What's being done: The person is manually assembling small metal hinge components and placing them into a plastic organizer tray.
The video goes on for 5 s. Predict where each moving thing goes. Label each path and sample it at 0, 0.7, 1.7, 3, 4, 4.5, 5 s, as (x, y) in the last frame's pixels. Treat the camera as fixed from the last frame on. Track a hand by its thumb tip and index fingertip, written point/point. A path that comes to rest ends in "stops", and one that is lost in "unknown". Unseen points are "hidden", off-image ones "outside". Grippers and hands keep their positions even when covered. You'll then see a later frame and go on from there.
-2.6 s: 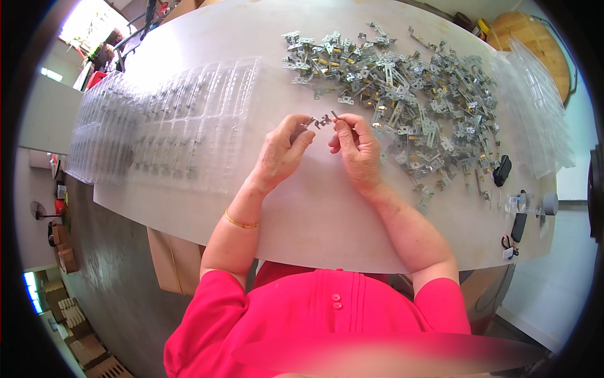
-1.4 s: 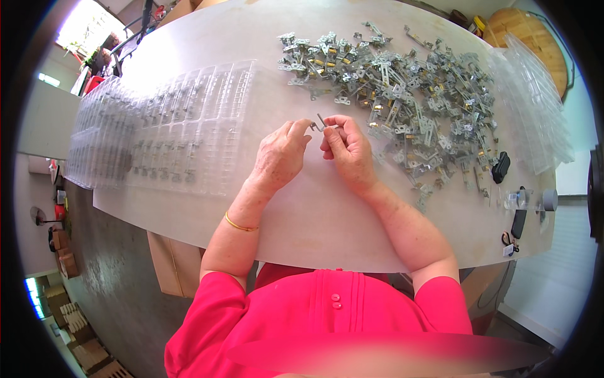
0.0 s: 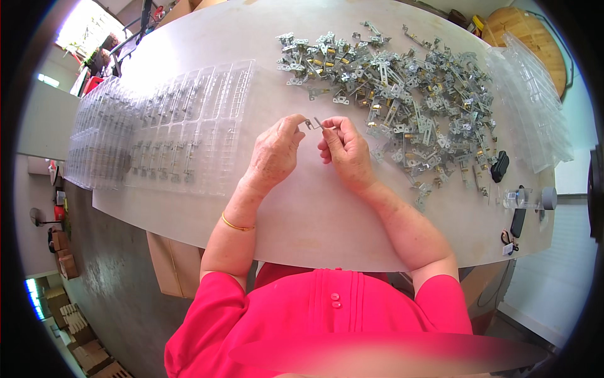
silver metal hinge bracket: (311, 125) (319, 148) (303, 128) (302, 125) (319, 140) (302, 120) (309, 131)
thin metal pin tool: (319, 124) (328, 123) (332, 119) (315, 128) (328, 124) (320, 125) (318, 126)
left hand: (300, 134)/(302, 120) (307, 153)/(316, 140) (282, 119)/(301, 113) (298, 123)/(296, 131) (315, 140)/(306, 143) (295, 119)/(301, 135) (305, 129)/(298, 136)
right hand: (325, 129)/(323, 129) (326, 129)/(320, 132) (334, 125)/(327, 127) (317, 134)/(315, 139) (327, 131)/(328, 131) (323, 132)/(321, 134) (322, 133)/(322, 134)

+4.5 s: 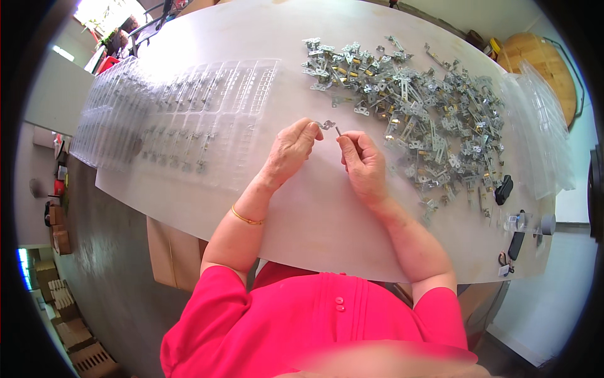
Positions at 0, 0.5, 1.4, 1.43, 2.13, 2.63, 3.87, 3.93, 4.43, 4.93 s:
silver metal hinge bracket: (322, 126) (328, 137) (332, 135) (332, 135) (327, 127) (331, 129) (338, 145) (339, 144) (338, 137) (241, 84)
thin metal pin tool: (339, 132) (337, 134) (342, 130) (342, 130) (342, 128) (334, 137) (356, 124) (357, 123) (355, 126) (337, 137)
left hand: (315, 124)/(319, 140) (324, 135)/(316, 141) (330, 142)/(323, 138) (331, 144)/(324, 139) (325, 140)/(332, 123) (329, 147)/(332, 124) (332, 153)/(344, 143) (333, 152)/(345, 143) (332, 147)/(331, 138) (246, 90)/(246, 88)
right hand: (341, 140)/(339, 141) (340, 141)/(340, 142) (346, 135)/(341, 134) (346, 135)/(341, 135) (348, 135)/(346, 135) (341, 143)/(341, 138) (358, 132)/(353, 128) (360, 131)/(354, 127) (358, 133)/(354, 128) (341, 144)/(339, 143)

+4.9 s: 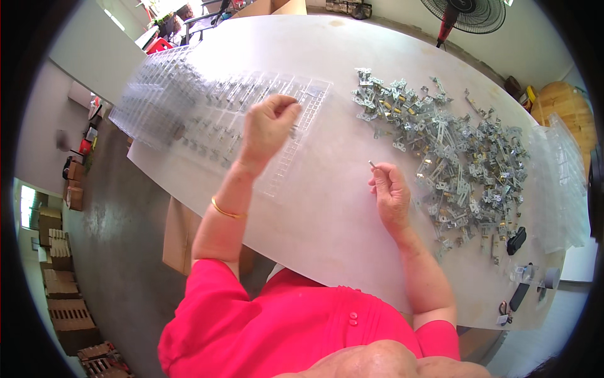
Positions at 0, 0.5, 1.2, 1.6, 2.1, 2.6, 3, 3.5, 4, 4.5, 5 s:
silver metal hinge bracket: (296, 100) (268, 94) (273, 95) (277, 95) stops
silver metal hinge bracket: hidden hidden hidden hidden hidden hidden (360, 89) (362, 81) (356, 110) (347, 165) (362, 171)
thin metal pin tool: (372, 165) (368, 167) (366, 168) (366, 169) (364, 167) (359, 166) (356, 165) (358, 166) (371, 159) stops
left hand: (298, 106)/(298, 103) (267, 92)/(265, 94) (270, 96)/(265, 96) (272, 98)/(271, 96) (306, 91)/(301, 89) (364, 109)/(363, 96) (360, 100)/(359, 95) (357, 94)/(360, 91) (351, 108)/(352, 112) (325, 168)/(329, 169) (359, 174)/(359, 159)

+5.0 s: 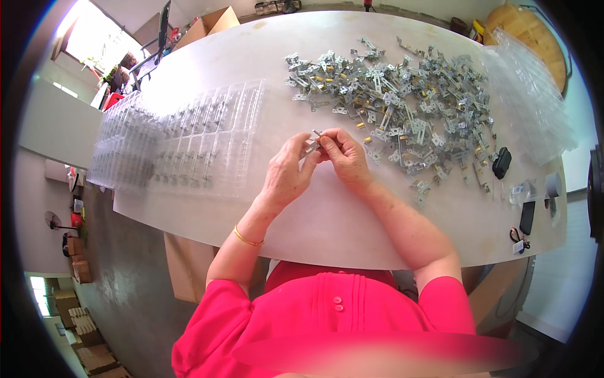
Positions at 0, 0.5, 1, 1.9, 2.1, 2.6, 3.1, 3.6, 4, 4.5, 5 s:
silver metal hinge bracket: (311, 146) (296, 137) (296, 139) (297, 144) (298, 145) (292, 139) (292, 143) (306, 150) (306, 151) (295, 147) (293, 142)
thin metal pin tool: (317, 133) (312, 136) (308, 134) (305, 141) (304, 141) (308, 137) (308, 138) (306, 140) (319, 132) (315, 132) (310, 137)
left hand: (308, 150)/(303, 136) (290, 133)/(298, 133) (290, 133)/(298, 136) (301, 145)/(300, 140) (302, 147)/(298, 143) (285, 136)/(288, 138) (289, 139)/(290, 139) (302, 147)/(301, 146) (301, 146)/(303, 151) (282, 136)/(298, 141) (286, 136)/(300, 130)
right hand: (322, 138)/(317, 139) (316, 143)/(315, 143) (312, 141)/(311, 142) (311, 145)/(309, 140) (311, 145)/(310, 141) (311, 144)/(313, 143) (312, 144)/(314, 141) (316, 142)/(309, 145) (319, 137)/(317, 137) (321, 136)/(316, 136) (314, 138)/(312, 138)

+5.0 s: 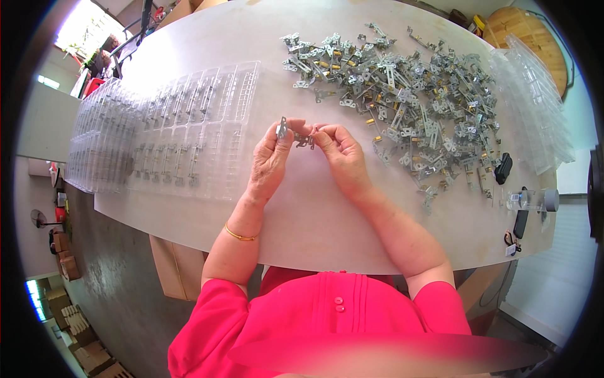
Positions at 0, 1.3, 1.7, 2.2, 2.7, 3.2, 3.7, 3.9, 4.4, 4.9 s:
silver metal hinge bracket: (295, 136) (300, 141) (300, 136) (296, 134) (308, 142) (314, 150) (312, 141) (314, 138) (304, 121) (304, 121)
thin metal pin tool: (314, 130) (305, 135) (321, 123) (310, 132) (307, 132) (320, 124) (322, 123) (328, 118) (313, 128) (308, 139)
left hand: (290, 130)/(305, 123) (303, 143)/(300, 141) (297, 138)/(300, 140) (290, 133)/(297, 138) (302, 145)/(301, 144) (309, 151)/(307, 146) (310, 148)/(305, 135) (308, 152)/(310, 128) (304, 143)/(297, 112) (305, 143)/(291, 108)
right hand: (320, 132)/(316, 132) (313, 140)/(313, 136) (321, 132)/(322, 131) (314, 139)/(316, 138) (321, 137)/(312, 135) (321, 131)/(319, 129) (325, 129)/(322, 130) (331, 122)/(327, 123) (320, 135)/(321, 130) (317, 143)/(316, 139)

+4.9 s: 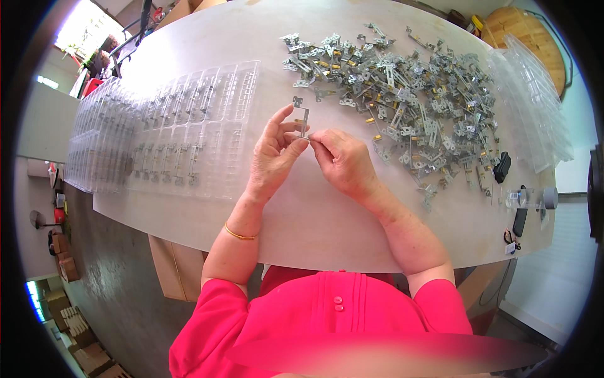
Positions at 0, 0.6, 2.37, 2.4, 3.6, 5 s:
silver metal hinge bracket: (304, 121) (311, 125) (297, 125) (292, 123) (206, 155) (212, 164)
thin metal pin tool: (309, 139) (310, 141) (327, 124) (326, 124) (315, 130) hidden
left hand: (305, 142)/(291, 107) (311, 145)/(299, 108) (299, 137)/(292, 131) (294, 135)/(288, 130) (213, 153)/(205, 150) (350, 119)/(354, 117)
right hand: (317, 142)/(316, 138) (320, 142)/(321, 140) (333, 131)/(333, 126) (332, 132)/(330, 127) (321, 136)/(321, 134) (304, 162)/(299, 157)

